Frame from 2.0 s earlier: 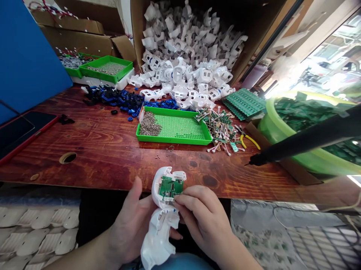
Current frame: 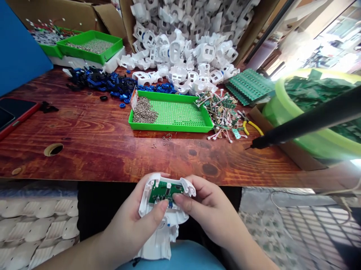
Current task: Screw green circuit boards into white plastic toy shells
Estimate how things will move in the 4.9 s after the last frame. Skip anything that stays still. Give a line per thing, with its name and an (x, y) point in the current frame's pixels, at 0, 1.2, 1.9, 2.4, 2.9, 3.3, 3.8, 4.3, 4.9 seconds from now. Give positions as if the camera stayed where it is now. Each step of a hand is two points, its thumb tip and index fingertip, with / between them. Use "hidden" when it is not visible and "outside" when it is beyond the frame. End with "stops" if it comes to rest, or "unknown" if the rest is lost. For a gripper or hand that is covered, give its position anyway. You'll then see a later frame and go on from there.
white plastic toy shell: (164, 217) (106, 194) (136, 191) (160, 180) (186, 156) stops
large green circuit board: (166, 194) (108, 170) (133, 164) (155, 157) (184, 142) stops
blue plastic button: hidden hidden (141, 192) (159, 183) (181, 161) stops
small green circuit board with wires: (236, 133) (236, 133) (236, 133) (236, 133) (237, 132) (259, 143) (221, 202) (207, 204) (200, 205)
left hand: (172, 197)/(167, 179) (85, 177)/(112, 182) (120, 177)/(130, 156) (160, 173)/(157, 156) (183, 150)/(166, 132) (186, 149)/(170, 131) (201, 215)/(219, 198) (185, 211)/(210, 200) (175, 211)/(201, 203)
right hand: (173, 195)/(180, 197) (108, 101)/(111, 96) (139, 194)/(138, 194) (224, 164)/(220, 158) (236, 137)/(238, 132) (253, 149)/(259, 137) (217, 210)/(221, 204) (204, 214)/(209, 205) (208, 217)/(206, 204)

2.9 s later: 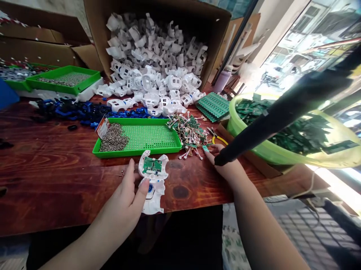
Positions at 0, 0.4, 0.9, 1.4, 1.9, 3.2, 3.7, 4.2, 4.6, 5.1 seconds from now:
small green circuit board with wires: (206, 149) (223, 159) (179, 233) (162, 239) (154, 242) (134, 237) (141, 224) (148, 212) (153, 204) (144, 237)
black plastic bracket: hidden hidden hidden hidden hidden hidden hidden (53, 131) (142, 240) (136, 242)
left hand: (147, 177)/(134, 158) (150, 175)/(138, 157) (163, 252)/(178, 228) (145, 251)/(166, 233) (131, 254)/(154, 241) (129, 247)/(141, 232) (46, 118)/(40, 112) (54, 139)/(55, 132) (142, 248)/(145, 230) (139, 243)/(141, 235)
right hand: (206, 154)/(209, 148) (220, 164)/(224, 152) (180, 243)/(181, 235) (162, 252)/(167, 239) (170, 254)/(159, 240) unknown

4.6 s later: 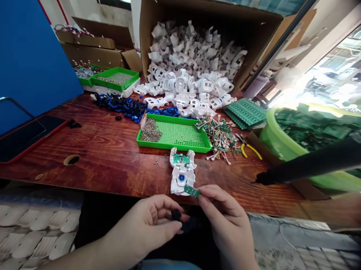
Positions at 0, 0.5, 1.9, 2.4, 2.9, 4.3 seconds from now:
small green circuit board with wires: (192, 191) (185, 216) (179, 211) (178, 217) (167, 234) (181, 181)
black plastic bracket: (182, 219) (177, 219) (176, 220) (176, 223) (168, 248) (179, 188)
left hand: (183, 225)/(183, 212) (181, 220)/(180, 215) (173, 210)/(177, 209) (170, 222)/(175, 212) (159, 237)/(170, 217) (186, 189)/(182, 176)
right hand: (202, 201)/(204, 193) (199, 228)/(194, 222) (187, 243)/(187, 212) (185, 234)/(187, 218) (176, 260)/(174, 230) (187, 192)/(181, 182)

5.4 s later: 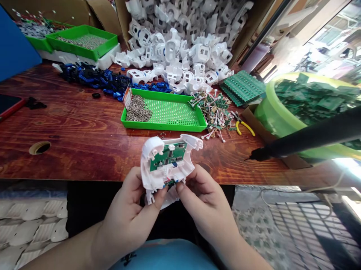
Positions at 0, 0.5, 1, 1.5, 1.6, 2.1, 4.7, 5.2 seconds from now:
white plastic toy shell: (168, 170) (160, 167) (156, 170) (156, 170) (156, 171) (155, 167) hidden hidden
large green circuit board: (168, 155) (160, 146) (156, 151) (157, 150) (158, 149) (157, 146) hidden hidden
small green circuit board with wires: (171, 182) (158, 176) (157, 182) (152, 181) (152, 181) (154, 177) hidden hidden
black plastic bracket: (171, 187) (156, 182) (154, 187) (151, 186) (151, 186) (151, 183) hidden hidden
black electric screwdriver: (313, 135) (313, 135) (313, 135) (313, 135) (313, 135) (313, 135) (247, 44) (236, 52)
left hand: (165, 186)/(161, 175) (162, 178)/(162, 162) (155, 185)/(158, 167) (158, 180)/(160, 166) (159, 181)/(161, 166) (158, 177)/(159, 161) unknown
right hand: (178, 185)/(180, 188) (171, 183)/(169, 181) (169, 188)/(169, 188) (165, 186)/(166, 185) (165, 186)/(166, 187) (160, 183)/(163, 181) (222, 61)/(223, 67) (216, 67)/(220, 71)

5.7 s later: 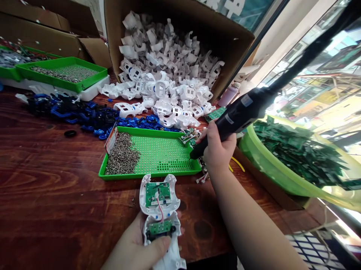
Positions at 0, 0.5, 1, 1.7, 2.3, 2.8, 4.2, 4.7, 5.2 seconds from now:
right hand: (211, 123)/(214, 123) (252, 139)/(238, 138) (226, 141)/(217, 140) unknown

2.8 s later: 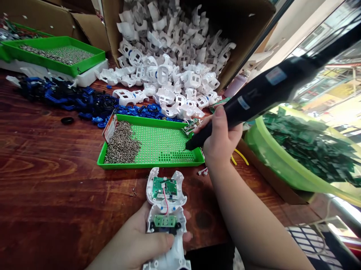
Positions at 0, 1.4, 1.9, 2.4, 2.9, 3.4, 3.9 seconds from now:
white plastic toy shell: (166, 217) (160, 212) (158, 212) (158, 213) (161, 216) stops
large green circuit board: (165, 188) (156, 184) (154, 185) (154, 186) (159, 188) (159, 187) (157, 186)
small green circuit board with wires: (165, 221) (160, 214) (157, 215) (156, 216) (160, 219) stops
black plastic bracket: (165, 229) (160, 222) (157, 223) (157, 224) (161, 228) stops
black electric screwdriver: (254, 100) hidden hidden (256, 172) (257, 101) (251, 104) (260, 107)
left hand: (186, 230)/(176, 201) (179, 223)/(175, 189) (176, 226)/(175, 194) (173, 228)/(175, 206) (173, 232)/(175, 205) (176, 229)/(174, 202) (178, 229)/(174, 202)

